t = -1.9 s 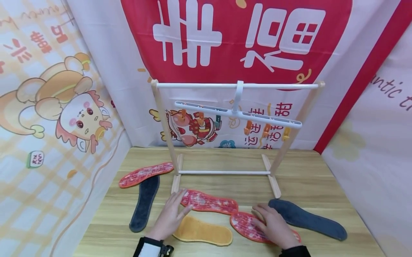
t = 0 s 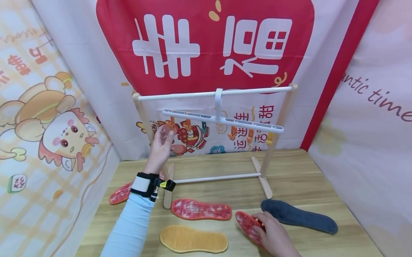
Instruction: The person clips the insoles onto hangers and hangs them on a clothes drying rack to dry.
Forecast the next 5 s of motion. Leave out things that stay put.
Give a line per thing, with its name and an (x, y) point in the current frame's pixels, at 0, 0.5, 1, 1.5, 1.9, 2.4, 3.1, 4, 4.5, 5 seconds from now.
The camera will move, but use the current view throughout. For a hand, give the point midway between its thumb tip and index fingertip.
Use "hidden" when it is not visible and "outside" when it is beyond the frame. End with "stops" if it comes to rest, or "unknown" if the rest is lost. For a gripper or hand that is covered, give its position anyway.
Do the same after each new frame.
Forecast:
red patterned insole: (252, 228) (254, 227) (251, 228) (243, 227) (225, 218) (210, 207) (189, 191) (182, 187) (181, 186) (180, 183)
left hand: (165, 127) (166, 118) (170, 123) (165, 128) (167, 133) (167, 140) (171, 149) stops
right hand: (247, 222) (248, 214) (245, 212) (235, 210) (221, 204) (205, 191) (185, 176) (178, 172) (177, 170) (177, 168)

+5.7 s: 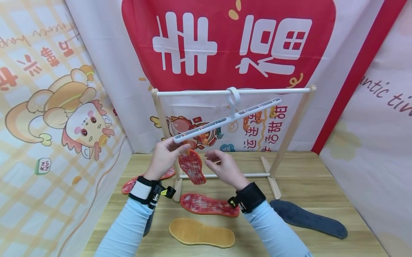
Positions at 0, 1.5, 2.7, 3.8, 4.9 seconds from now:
left hand: (185, 143) (187, 142) (171, 172) (200, 215) (204, 218)
right hand: (202, 158) (237, 176) (264, 190) (280, 208) (279, 210)

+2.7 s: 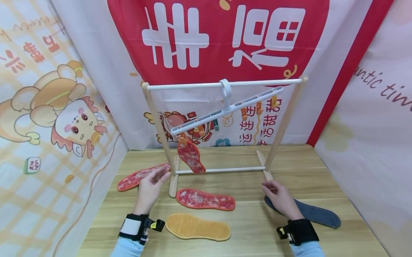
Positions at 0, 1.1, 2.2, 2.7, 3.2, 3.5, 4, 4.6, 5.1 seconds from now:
dark insole with gray underside: (305, 212) (306, 210) (301, 210) (305, 213) (281, 201) (274, 190) (269, 194) (255, 196) (256, 195)
left hand: (165, 169) (195, 210) (199, 213) (197, 213) (194, 209) (194, 206) (193, 189) (191, 140) (195, 120)
right hand: (259, 184) (275, 201) (274, 203) (274, 202) (273, 195) (273, 187) (267, 178) (251, 179) (251, 178)

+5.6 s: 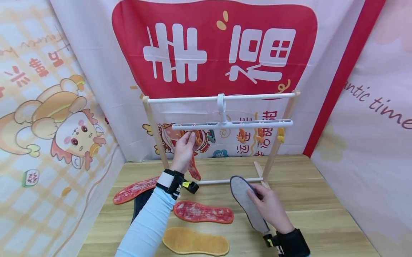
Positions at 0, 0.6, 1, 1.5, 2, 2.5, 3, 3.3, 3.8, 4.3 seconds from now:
dark insole with gray underside: (248, 204) (236, 201) (223, 194) (210, 187) (207, 183) (204, 182) (203, 181) (203, 179) (205, 176) (206, 172)
left hand: (192, 131) (188, 134) (188, 136) (188, 137) (188, 137) (189, 137) (189, 137) (190, 138) (191, 140) (190, 143)
right hand: (243, 189) (231, 187) (221, 182) (207, 172) (204, 168) (202, 166) (201, 164) (200, 163) (201, 161) (203, 160)

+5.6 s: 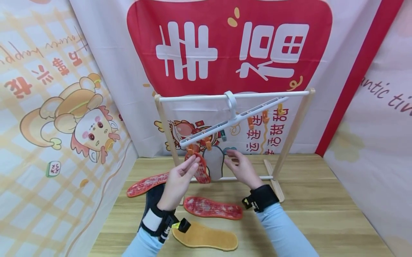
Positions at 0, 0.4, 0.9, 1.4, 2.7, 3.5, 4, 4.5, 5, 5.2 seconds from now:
red patterned insole: (213, 208) (213, 208) (213, 208) (213, 208) (213, 205) (217, 206) (218, 200) (213, 194) (209, 190) (211, 188)
left hand: (193, 158) (186, 175) (179, 194) (175, 204) (185, 200) (188, 200) (193, 189) (194, 181) (197, 174) (200, 171)
right hand: (222, 155) (231, 158) (241, 170) (246, 192) (267, 202) (265, 201) (263, 196) (254, 181) (235, 154) (228, 143)

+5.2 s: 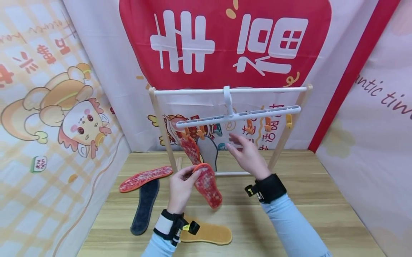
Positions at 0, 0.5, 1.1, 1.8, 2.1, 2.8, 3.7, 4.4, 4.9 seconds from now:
red patterned insole: (208, 186) (209, 185) (210, 180) (209, 176) (211, 174) (214, 172) (216, 169) (216, 163) (218, 162)
white clip hanger: (232, 116) (232, 116) (230, 118) (223, 119) (222, 119) (222, 120) (222, 120) (224, 118) (226, 118)
left hand: (196, 167) (202, 163) (201, 157) (198, 153) (199, 152) (202, 149) (204, 145) (200, 147) (200, 150)
right hand: (224, 139) (214, 128) (209, 128) (202, 129) (202, 129) (204, 130) stops

